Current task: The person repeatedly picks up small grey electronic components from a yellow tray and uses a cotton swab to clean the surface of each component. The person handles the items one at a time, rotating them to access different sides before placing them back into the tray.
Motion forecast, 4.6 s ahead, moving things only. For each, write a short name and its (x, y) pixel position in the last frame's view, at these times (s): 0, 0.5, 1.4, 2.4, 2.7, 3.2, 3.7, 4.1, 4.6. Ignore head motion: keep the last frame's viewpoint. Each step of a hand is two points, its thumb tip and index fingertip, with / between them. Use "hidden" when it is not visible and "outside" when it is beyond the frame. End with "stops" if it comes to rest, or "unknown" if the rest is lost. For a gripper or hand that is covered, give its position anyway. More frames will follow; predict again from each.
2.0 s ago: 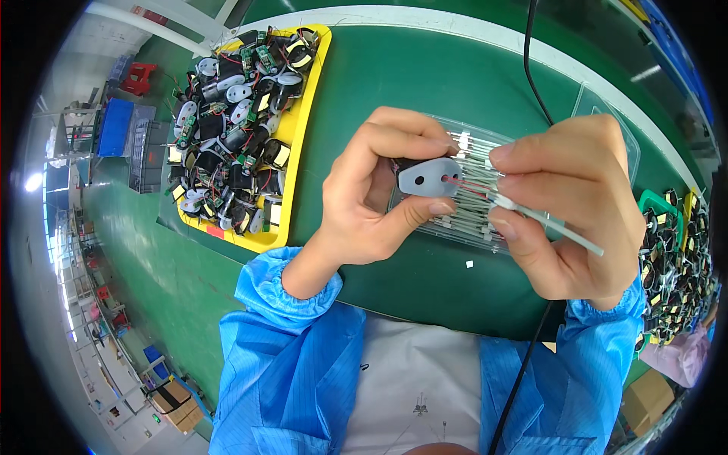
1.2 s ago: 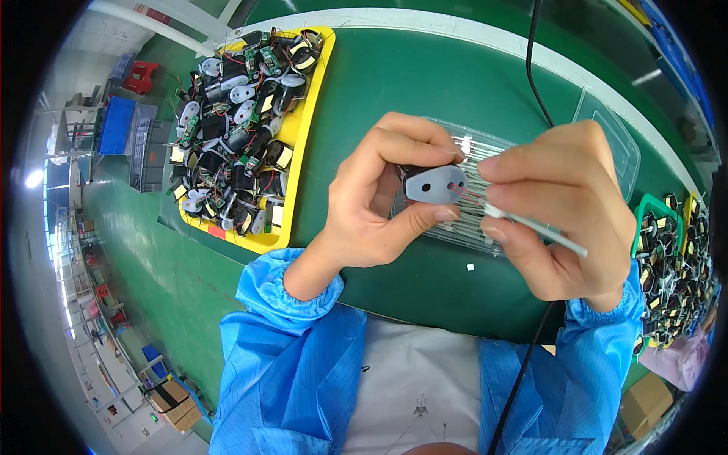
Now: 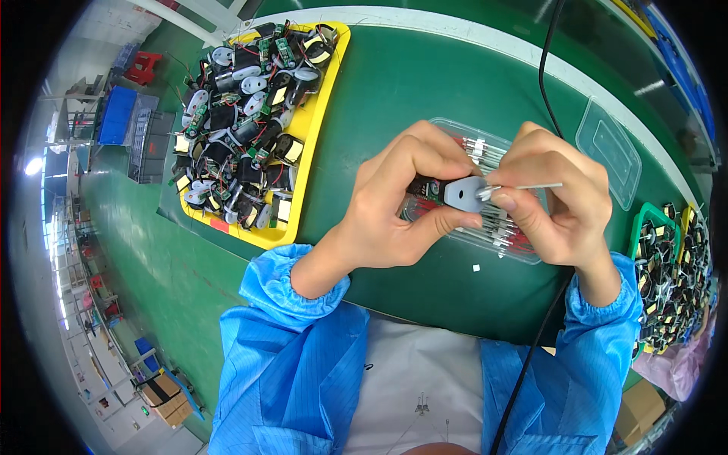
black electronic module with grey oval cap: (450, 192) (455, 201) (457, 187) (464, 176) (459, 183) (467, 152) (598, 58) (612, 72) (612, 72)
white probe with red wires: (520, 188) (521, 198) (517, 170) (522, 159) (516, 169) (537, 122) (597, 88) (627, 72) (627, 72)
left hand: (479, 225)/(462, 174) (484, 217)/(458, 175) (484, 215)/(459, 166) (494, 208)/(469, 165) (488, 211)/(465, 172) (469, 191)/(429, 86) (284, 146)/(268, 171) (271, 142)/(265, 153) (312, 59)/(322, 63)
right hand: (491, 199)/(501, 183) (486, 194)/(498, 185) (491, 188)/(496, 175) (494, 179)/(501, 168) (486, 184)/(496, 174) (500, 161)/(506, 116) (600, 49)/(599, 58) (617, 56)/(615, 60) (490, 186)/(494, 183)

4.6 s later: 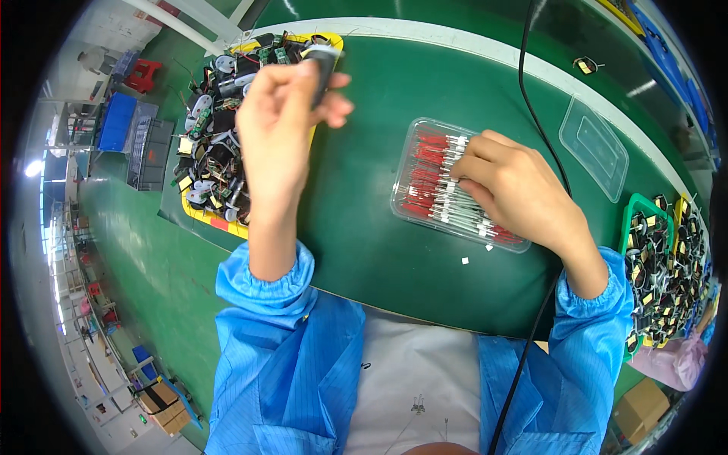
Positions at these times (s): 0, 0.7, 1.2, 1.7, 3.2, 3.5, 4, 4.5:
black electronic module with grey oval cap: (321, 73) (407, 119) (403, 121) (412, 126) (432, 169) (443, 167) (435, 165) (424, 161)
left hand: (305, 68)/(314, 72) (396, 114)/(415, 99) (389, 114)/(417, 99) (388, 105)/(422, 103) (447, 185)/(431, 150) (431, 169)/(444, 154) (416, 165)/(440, 147) (432, 176)/(424, 134)
right hand: (472, 180)/(476, 177) (472, 183)/(469, 179) (477, 175)/(474, 169) (486, 180)/(484, 166) (469, 179)/(476, 170) (477, 178)/(481, 162) (463, 194)/(458, 168) (486, 200)/(453, 135)

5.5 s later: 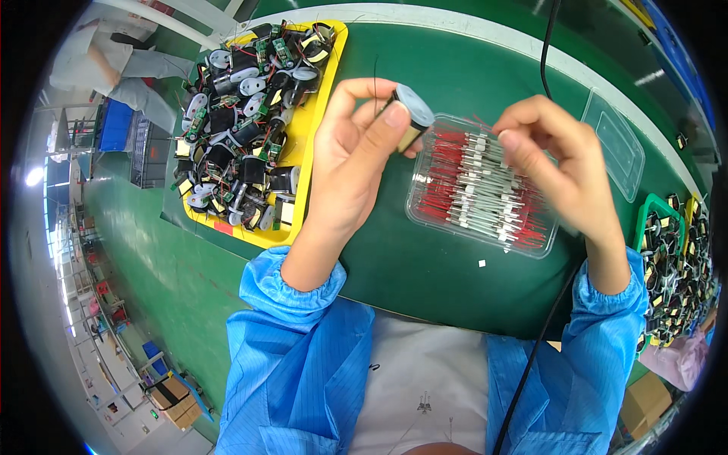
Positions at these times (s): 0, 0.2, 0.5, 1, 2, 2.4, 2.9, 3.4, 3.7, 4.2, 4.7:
black electronic module with grey oval cap: (408, 116) (426, 121) (431, 133) (452, 165) (450, 237) (437, 251) (451, 179) (456, 202) stops
white probe with red wires: (500, 134) (560, 122) (574, 117) (592, 170) (526, 208) (553, 210) (613, 180) (577, 189) (577, 201) (559, 230) (559, 224)
left hand: (394, 105)/(403, 87) (428, 132)/(428, 95) (446, 160)/(439, 112) (466, 200)/(457, 137) (489, 269)/(488, 259) (471, 279)/(467, 277) (481, 216)/(461, 145) (470, 257)/(475, 179) (470, 250)/(472, 171) (469, 241)/(469, 171) (471, 247)/(476, 178)
right hand: (504, 143)/(506, 135) (537, 111)/(543, 100) (568, 121)/(554, 92) (596, 188)/(578, 141) (541, 214)/(513, 218) (579, 199)/(545, 200) (621, 198)/(598, 155) (572, 216)/(572, 173) (560, 224)/(572, 187) (535, 245)/(559, 209) (535, 241)/(561, 210)

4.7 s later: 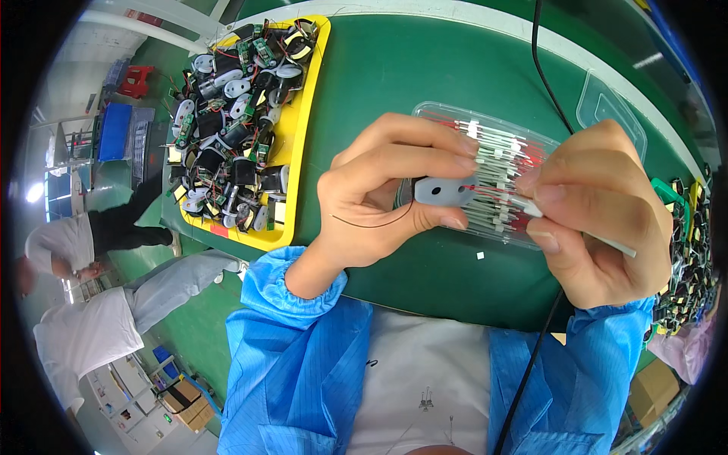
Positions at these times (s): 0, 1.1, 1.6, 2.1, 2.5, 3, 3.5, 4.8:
black electronic module with grey oval cap: (441, 191) (435, 175) (438, 178) (440, 178) (437, 174) (441, 170) (428, 161) (435, 189)
white probe with red wires: (552, 216) (508, 225) (507, 224) (515, 211) (505, 214) (541, 190) (529, 201) (572, 207)
left hand: (461, 242)/(461, 169) (456, 225)/(446, 147) (457, 222)/(453, 150) (461, 226)/(454, 149) (460, 219)/(452, 145) (462, 206)/(461, 144) (449, 195)/(450, 136) (470, 234)/(454, 151)
right hand: (526, 235)/(553, 200) (495, 235)/(525, 221) (502, 233)/(523, 214) (510, 222)/(527, 197) (501, 221)/(517, 204) (514, 210)/(524, 171) (519, 217)/(534, 179) (568, 236)/(572, 193)

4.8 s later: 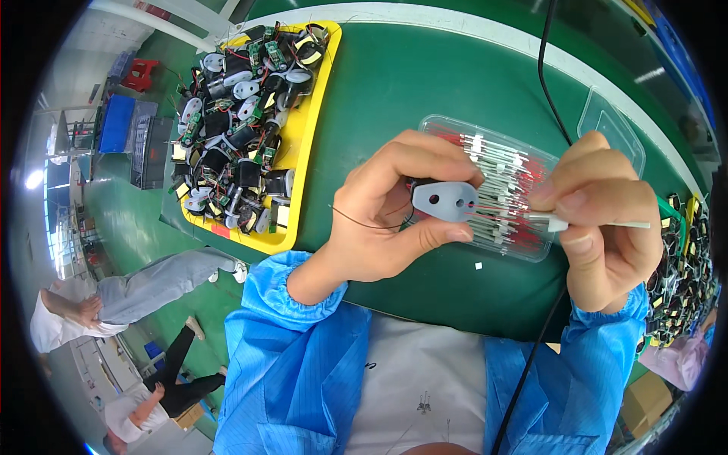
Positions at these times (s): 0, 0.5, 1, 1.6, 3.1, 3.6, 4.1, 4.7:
black electronic module with grey oval cap: (441, 200) (444, 207) (444, 208) (443, 208) (446, 202) (447, 183) (447, 184) (444, 179)
white probe with red wires: (571, 223) (566, 228) (538, 247) (543, 248) (514, 213) (510, 188) (508, 187) (498, 169)
right hand: (566, 251)/(572, 211) (559, 248)/(564, 213) (530, 259)/(544, 240) (538, 263)/(548, 241) (495, 218)/(500, 197) (487, 200)/(493, 175) (476, 191)/(485, 176) (473, 178)/(479, 170)

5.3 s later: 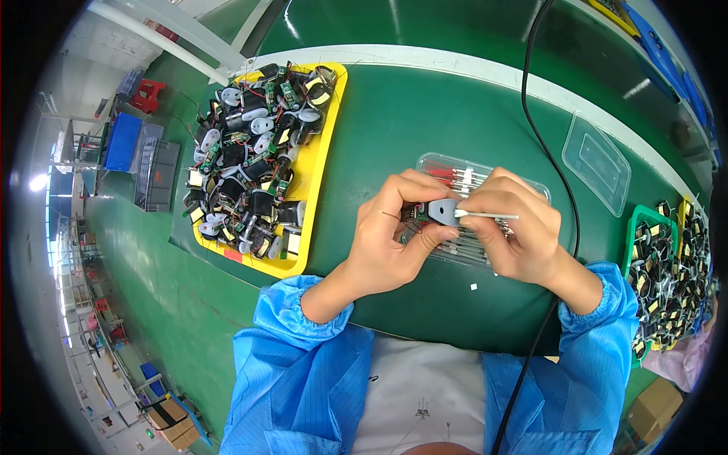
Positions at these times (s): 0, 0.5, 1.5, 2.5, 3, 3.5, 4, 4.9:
black electronic module with grey oval cap: (436, 212) (437, 211) (445, 207) (590, 84) (606, 102) stops
white probe with red wires: (487, 215) (483, 204) (483, 188) (612, 81) (616, 92) (616, 92) (616, 92) hidden
black electronic module with grey oval cap: hidden hidden hidden hidden (309, 139) (350, 161) stops
black electronic module with grey oval cap: hidden hidden hidden hidden hidden hidden (369, 130) (388, 178)
white probe with red wires: hidden hidden hidden hidden hidden hidden (515, 171) (538, 165)
left hand: (456, 231)/(438, 195) (457, 232)/(439, 199) (462, 222)/(452, 191) (234, 138)/(215, 115) (303, 157)/(293, 133) (294, 153)/(277, 124) (348, 108)/(373, 83) (415, 176)/(410, 154)
right hand: (462, 217)/(471, 207) (462, 212)/(468, 202) (469, 199)/(475, 189) (579, 63)/(579, 79) (602, 57)/(604, 60) (479, 211)/(484, 200) (519, 179)/(528, 173) (536, 175)/(518, 152)

